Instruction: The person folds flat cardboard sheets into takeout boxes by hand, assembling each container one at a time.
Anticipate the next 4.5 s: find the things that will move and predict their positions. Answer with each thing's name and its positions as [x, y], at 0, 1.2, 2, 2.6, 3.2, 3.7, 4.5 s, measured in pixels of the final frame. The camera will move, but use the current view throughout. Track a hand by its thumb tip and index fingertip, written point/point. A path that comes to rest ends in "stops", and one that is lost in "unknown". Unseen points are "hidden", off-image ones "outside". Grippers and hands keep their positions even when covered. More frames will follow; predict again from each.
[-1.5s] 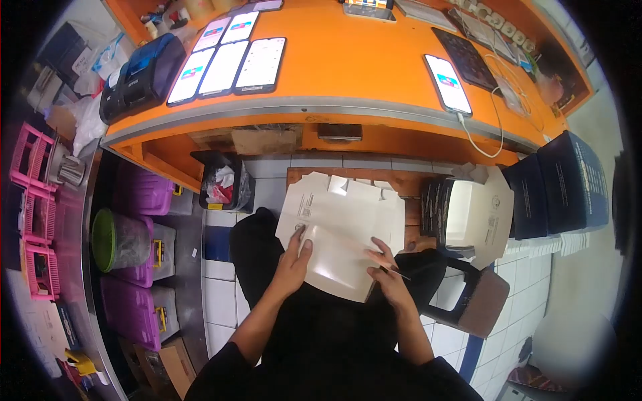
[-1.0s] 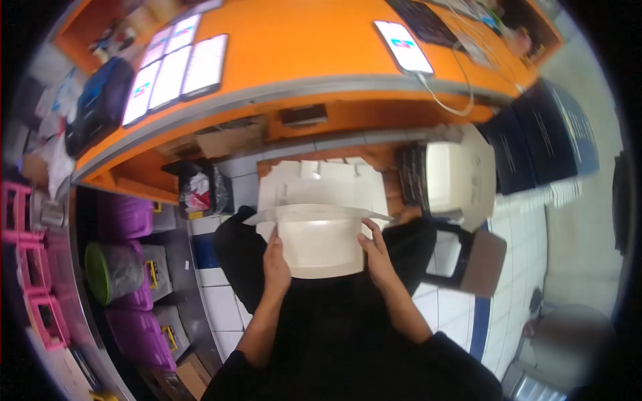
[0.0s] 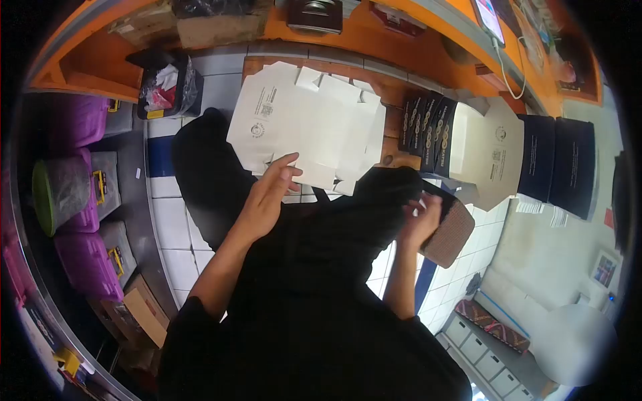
navy and white cardboard takeout box: [306, 128] [309, 122] [307, 130] [333, 144] [322, 154] [344, 159] [381, 183]
left hand: [285, 169]/[297, 158] [310, 196]/[311, 183] [296, 184]/[294, 174] [309, 183]/[309, 179] [302, 217]/[330, 205] [320, 213]/[322, 170] [322, 238]/[323, 137]
right hand: [439, 199]/[425, 194] [318, 189]/[324, 176] [337, 179]/[335, 175] [336, 195]/[336, 191] [375, 144]/[344, 135] [355, 151]/[320, 143] [415, 184]/[385, 167]

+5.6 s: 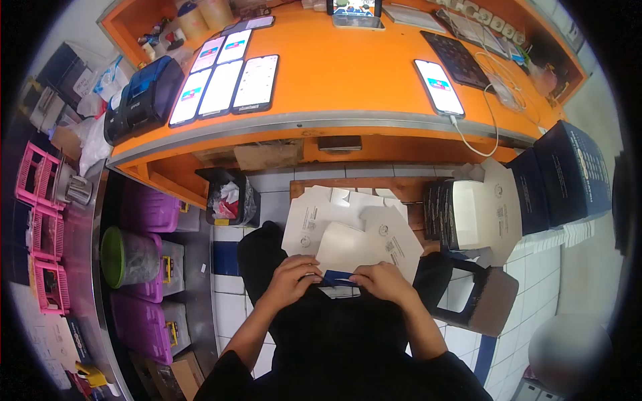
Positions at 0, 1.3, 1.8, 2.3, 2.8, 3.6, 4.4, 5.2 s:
navy and white cardboard takeout box: [363, 249] [364, 232] [355, 229] [341, 269] [343, 258] [417, 232] [503, 210] [490, 205]
left hand: [316, 277]/[318, 272] [345, 281]/[343, 279] [352, 292]/[350, 282] [295, 251]/[308, 244] [304, 247]/[313, 246] [305, 250]/[310, 238] [332, 269]/[333, 253] [334, 277]/[336, 265]
right hand: [353, 278]/[358, 279] [373, 277]/[373, 276] [373, 261]/[377, 248] [376, 270]/[383, 254] [377, 260]/[382, 260] [421, 256]/[414, 259] [494, 236]/[482, 242] [348, 282]/[350, 252]

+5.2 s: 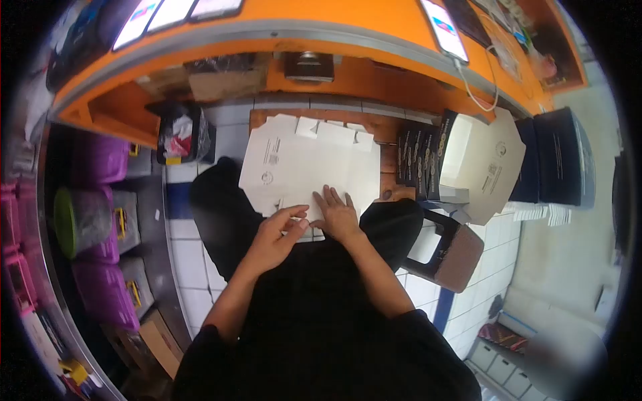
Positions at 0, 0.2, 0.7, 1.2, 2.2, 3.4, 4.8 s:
navy and white cardboard takeout box: [311, 168] [293, 172] [288, 173] [273, 164] [314, 179] [407, 211] [420, 236]
left hand: [304, 223]/[305, 208] [299, 223]/[300, 210] [302, 234]/[293, 239] [282, 195]/[278, 182] [306, 231]/[303, 205] [318, 228]/[330, 220] [328, 225]/[327, 208]
right hand: [314, 225]/[317, 192] [317, 221]/[317, 199] [326, 202]/[333, 206] [329, 206]/[331, 203] [334, 196]/[341, 197] [336, 236]/[335, 222] [340, 209]/[323, 206]

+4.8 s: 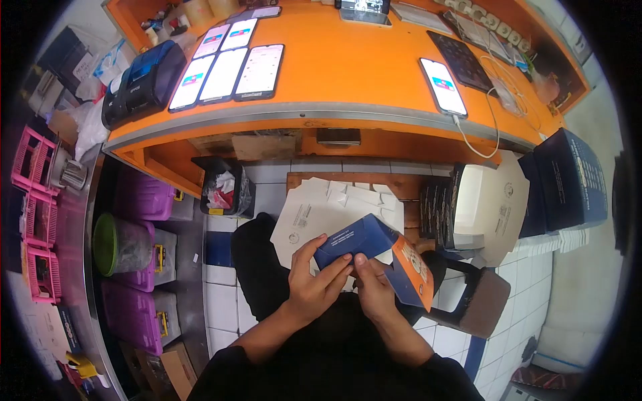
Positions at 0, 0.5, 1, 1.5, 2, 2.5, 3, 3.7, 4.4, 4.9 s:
navy and white cardboard takeout box: [373, 256] [372, 268] [369, 289] [366, 242] [387, 276] [380, 274] [372, 261] [385, 257] [365, 243] [367, 243]
left hand: [347, 270]/[345, 255] [344, 311]/[336, 235] [336, 317]/[348, 260] [354, 297]/[326, 240] [335, 297]/[359, 276] [351, 291]/[360, 268] [353, 310]/[330, 241] [348, 303]/[352, 244] [314, 279]/[322, 270] [328, 274]/[323, 270]
right hand: [357, 257]/[344, 255] [393, 263]/[371, 257] [395, 300]/[354, 261] [365, 267]/[359, 254] [365, 290]/[373, 254] [352, 285]/[360, 252] [372, 265]/[370, 248] [399, 234]/[382, 224] [352, 279]/[351, 277] [348, 277]/[352, 277]

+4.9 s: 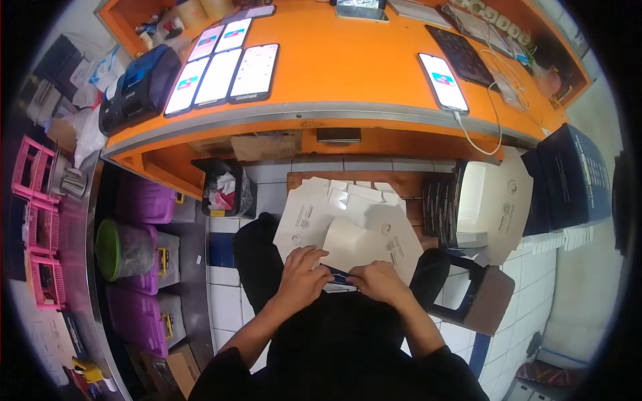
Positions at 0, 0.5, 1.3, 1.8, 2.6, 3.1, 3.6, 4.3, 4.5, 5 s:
navy and white cardboard takeout box: [369, 244] [369, 251] [356, 223] [349, 222] [348, 265] [396, 135] [352, 45] stops
navy and white cardboard takeout box: [316, 216] [316, 216] [316, 216] [316, 216] [316, 216] [316, 216] [316, 216] [422, 250] [403, 242] [406, 235]
left hand: [330, 276]/[325, 272] [330, 269]/[325, 261] [337, 267]/[332, 265] [351, 281]/[349, 273] [303, 249]/[307, 239] [275, 238]/[288, 216] [285, 243]/[288, 234] [303, 284]/[297, 282] [307, 251]/[306, 239] [312, 241]/[311, 235]
right hand: [350, 279]/[354, 278] [352, 283]/[356, 278] [366, 268]/[364, 263] [366, 255]/[371, 243] [384, 252]/[381, 241] [445, 188]/[417, 172] [331, 275]/[340, 247] [347, 263]/[349, 264] [350, 260]/[347, 254] [344, 265]/[345, 261]

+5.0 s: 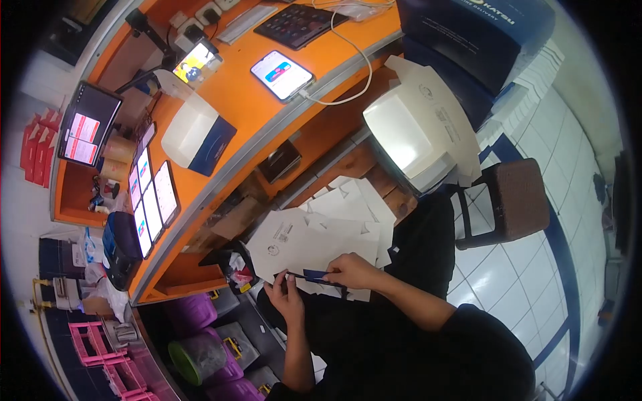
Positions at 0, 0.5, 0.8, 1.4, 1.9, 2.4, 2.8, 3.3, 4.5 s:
navy and white cardboard takeout box: [311, 246] [263, 283] [246, 316] [204, 329] [198, 321] [242, 306] [296, 278] [288, 290] [350, 241]
left hand: [292, 276]/[288, 272] [283, 290]/[264, 279] [286, 294]/[278, 286] [295, 324]/[291, 323] [320, 334]/[304, 316] [304, 301]/[285, 286] [315, 292]/[289, 277] [331, 320]/[276, 263] [317, 287]/[310, 286]
right hand: [326, 280]/[328, 275] [320, 290]/[321, 288] [326, 303]/[328, 299] [317, 327]/[313, 318] [308, 256]/[298, 262] [305, 280]/[293, 276] [309, 277]/[310, 269] [317, 274]/[304, 281] [351, 280]/[361, 280]

